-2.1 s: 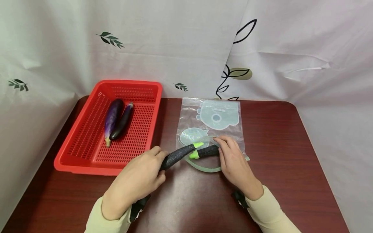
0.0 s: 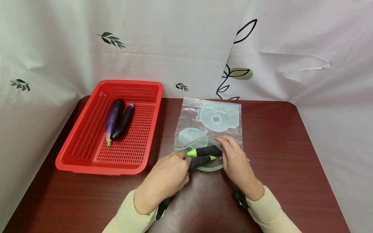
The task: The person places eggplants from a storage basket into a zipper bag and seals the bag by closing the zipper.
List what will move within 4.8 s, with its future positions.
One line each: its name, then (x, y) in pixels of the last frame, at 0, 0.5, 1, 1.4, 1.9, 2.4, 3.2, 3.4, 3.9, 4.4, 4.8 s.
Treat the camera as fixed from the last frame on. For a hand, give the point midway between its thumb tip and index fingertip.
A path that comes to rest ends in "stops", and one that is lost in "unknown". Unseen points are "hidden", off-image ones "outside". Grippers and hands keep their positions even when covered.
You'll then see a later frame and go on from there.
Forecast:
dark cucumber with green tip: (198, 162) (200, 159) (203, 157) (205, 156) (209, 152) (211, 150) (211, 147) (211, 146) (211, 144) stops
dark cucumber with green tip: (210, 151) (209, 148) (210, 147) (211, 146) (213, 143) (217, 140) (220, 136) (220, 135) (220, 132) (219, 128) (219, 128)
left hand: (183, 171) (184, 169) (187, 167) (190, 164) (195, 160) (198, 158) (199, 154) (199, 153) (201, 151) stops

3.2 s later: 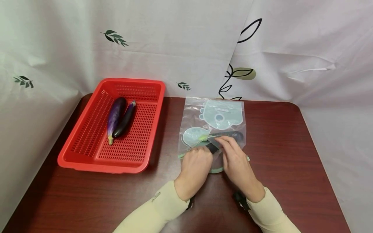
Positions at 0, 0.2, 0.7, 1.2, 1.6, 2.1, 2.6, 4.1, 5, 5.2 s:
dark cucumber with green tip: (222, 136) (222, 135) (222, 132) (221, 128) stops
left hand: (201, 154) (201, 153) (203, 150) (204, 151) (204, 150) (204, 150) (201, 154) (184, 149) (147, 124) (139, 119)

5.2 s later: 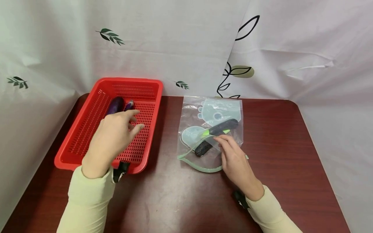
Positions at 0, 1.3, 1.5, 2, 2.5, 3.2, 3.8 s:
slender dark purple eggplant: (128, 107) (128, 107) (128, 107) (126, 120) stops
left hand: (136, 119) (120, 117) (120, 119) (121, 123) stops

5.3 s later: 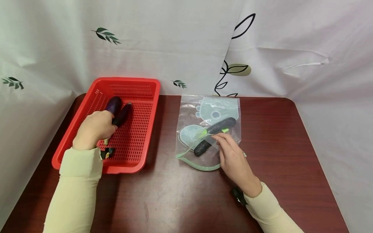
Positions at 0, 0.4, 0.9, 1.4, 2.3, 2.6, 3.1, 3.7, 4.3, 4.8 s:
slender dark purple eggplant: (119, 119) (118, 113) (117, 110) (117, 109) (135, 115) (143, 120) (158, 126) (171, 139) (183, 152) (185, 158)
left hand: (107, 128) (107, 123) (103, 116) (102, 116) (118, 128) (124, 133) (137, 140) (151, 151) (158, 163) (162, 169)

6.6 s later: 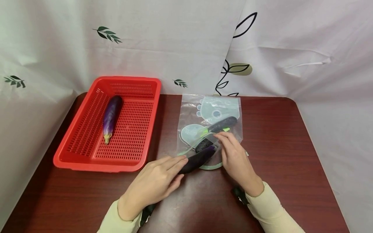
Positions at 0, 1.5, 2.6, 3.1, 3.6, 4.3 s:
slender dark purple eggplant: (196, 161) (202, 156) (206, 153) (207, 152) (208, 151) (210, 150)
left hand: (182, 170) (189, 164) (194, 161) (196, 160) (198, 158) (198, 156)

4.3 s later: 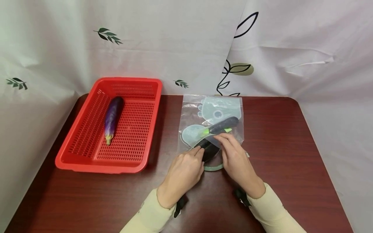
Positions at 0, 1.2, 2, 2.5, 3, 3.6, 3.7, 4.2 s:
left hand: (199, 157) (201, 159) (202, 158) (201, 153) (200, 149) (200, 148) (200, 149) (203, 151)

